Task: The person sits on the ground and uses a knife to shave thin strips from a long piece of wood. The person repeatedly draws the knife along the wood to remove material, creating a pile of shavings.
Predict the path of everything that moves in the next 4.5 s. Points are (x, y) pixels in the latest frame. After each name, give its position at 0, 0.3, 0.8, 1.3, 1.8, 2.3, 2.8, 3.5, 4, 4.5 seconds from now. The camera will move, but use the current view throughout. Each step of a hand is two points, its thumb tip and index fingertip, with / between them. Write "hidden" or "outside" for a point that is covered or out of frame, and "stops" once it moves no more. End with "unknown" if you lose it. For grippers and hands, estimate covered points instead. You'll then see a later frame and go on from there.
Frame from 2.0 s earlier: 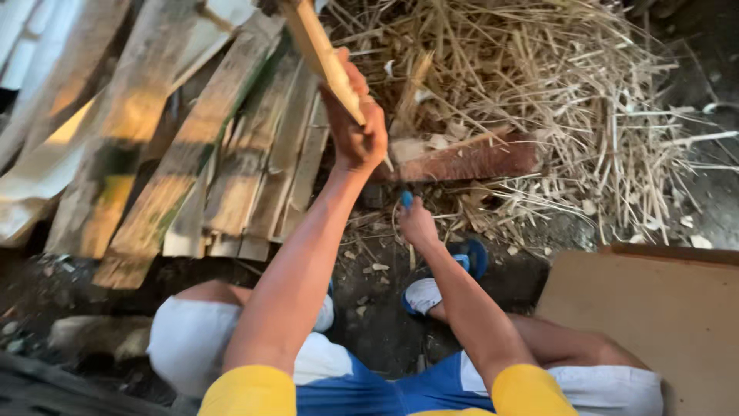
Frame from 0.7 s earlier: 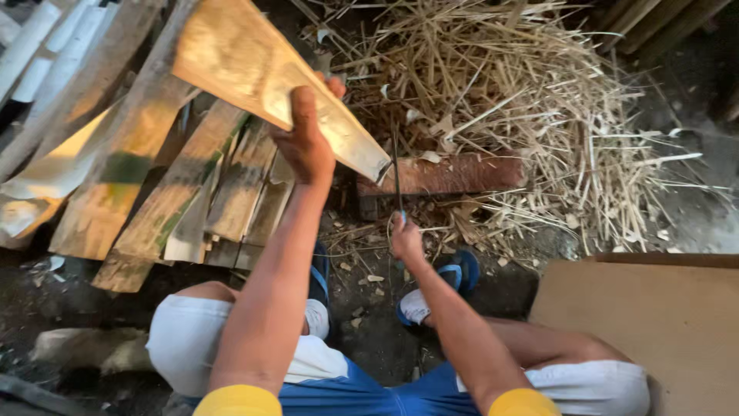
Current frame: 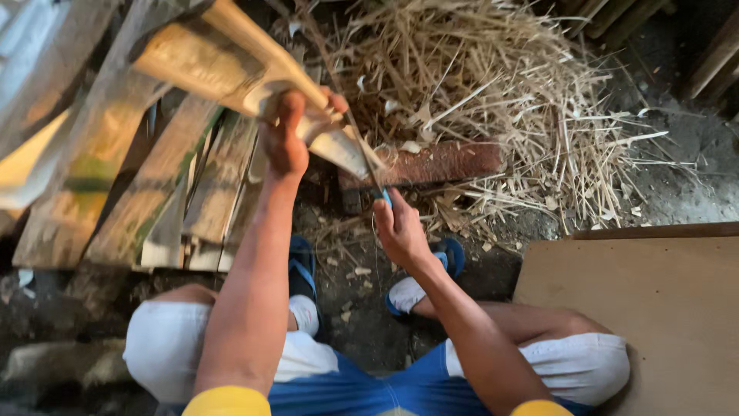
blue-handled knife: (367, 156) (378, 171) (384, 185) (369, 159) (362, 156) (363, 133) (369, 168) (384, 181) (366, 166) (440, 78)
yellowish split bamboo slat: (271, 92) (270, 92) (284, 96) (309, 94) (320, 89) (317, 83) (296, 89) (248, 99) (270, 112) (241, 111)
left hand: (290, 99)/(318, 94) (290, 92)/(315, 84) (305, 103)/(329, 98) (349, 107)/(285, 61) (360, 112)/(297, 66) (347, 111)/(303, 88) (336, 107)/(277, 86) (323, 137)/(319, 117) (325, 143)/(325, 129) (339, 160)/(322, 136)
right hand: (383, 204)/(387, 213) (388, 202)/(391, 215) (394, 219)/(399, 221) (384, 208)/(379, 223) (379, 210)/(377, 222) (381, 210)/(377, 225) (376, 215)/(377, 225) (391, 223)/(398, 221) (377, 197)/(387, 191) (427, 138)/(423, 140)

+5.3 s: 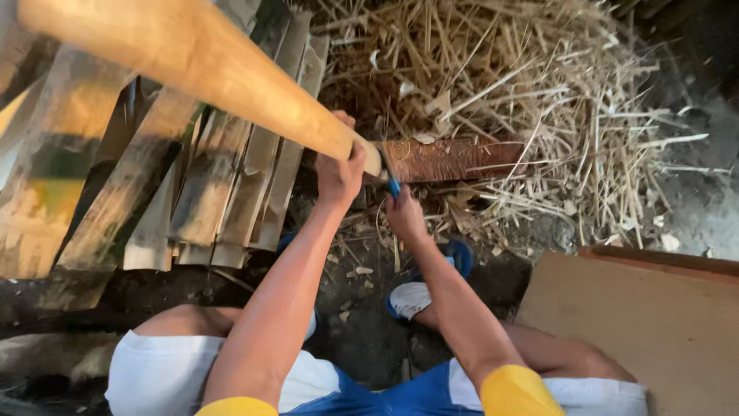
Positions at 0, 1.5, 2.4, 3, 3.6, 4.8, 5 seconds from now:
blue-handled knife: (386, 162) (381, 156) (434, 114) (398, 164) (372, 179) (335, 169) (349, 157)
yellowish split bamboo slat: (242, 81) (231, 97) (228, 102) (305, 66) (270, 110) hidden hidden
green-edged weathered bamboo slat: (133, 162) (133, 162) (133, 162) (133, 162) (133, 162) (196, 159) (215, 162)
left hand: (355, 145)/(340, 118) (354, 158)/(343, 134) (357, 156)/(349, 135) (358, 152)/(344, 136) (336, 215)/(308, 195) (201, 158)/(175, 139) (227, 166)/(211, 154)
right hand: (388, 189)/(402, 183) (390, 203)/(401, 205) (401, 190)/(409, 183) (403, 212)/(410, 219) (384, 219)/(395, 222) (366, 222)/(376, 226) (374, 217)/(381, 225)

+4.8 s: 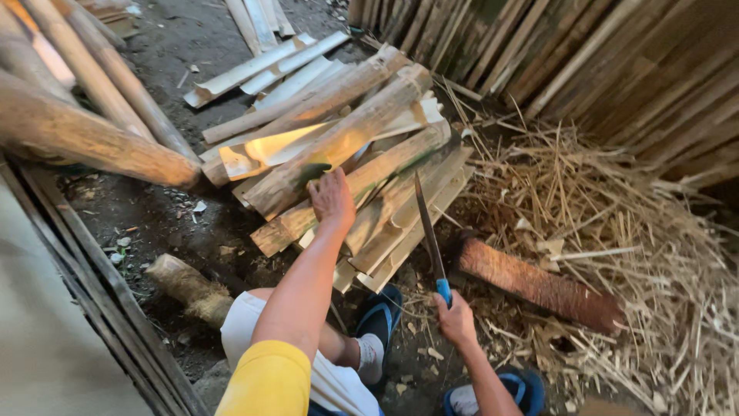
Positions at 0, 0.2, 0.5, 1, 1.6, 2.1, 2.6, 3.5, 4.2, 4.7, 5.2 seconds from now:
blue-handled knife: (431, 240) (446, 236) (487, 251) (518, 282) (519, 233) (530, 225) (483, 263) (472, 272) (493, 255) (485, 257) (462, 289)
green-edged weathered bamboo slat: (356, 185) (363, 192) (448, 178) (528, 196) (572, 214) (583, 215) (559, 207) (567, 188) (586, 183) (567, 191) (553, 188)
left hand: (344, 189)/(338, 170) (357, 203)/(351, 190) (424, 209)/(411, 197) (518, 185)/(493, 147) (534, 189)/(516, 150) (539, 191)/(517, 147) (534, 190)/(513, 150) (540, 189)/(525, 145) (541, 195)/(522, 150) (526, 194)/(512, 154) (523, 182)/(510, 147)
right hand: (436, 294)/(442, 302) (444, 293)/(446, 303) (470, 296)/(469, 308) (490, 324)/(488, 336) (495, 314)/(511, 307) (499, 304)/(512, 299) (476, 290)/(492, 293) (465, 291)/(477, 297) (481, 287)/(486, 291) (474, 290)/(482, 290) (455, 326)/(470, 327)

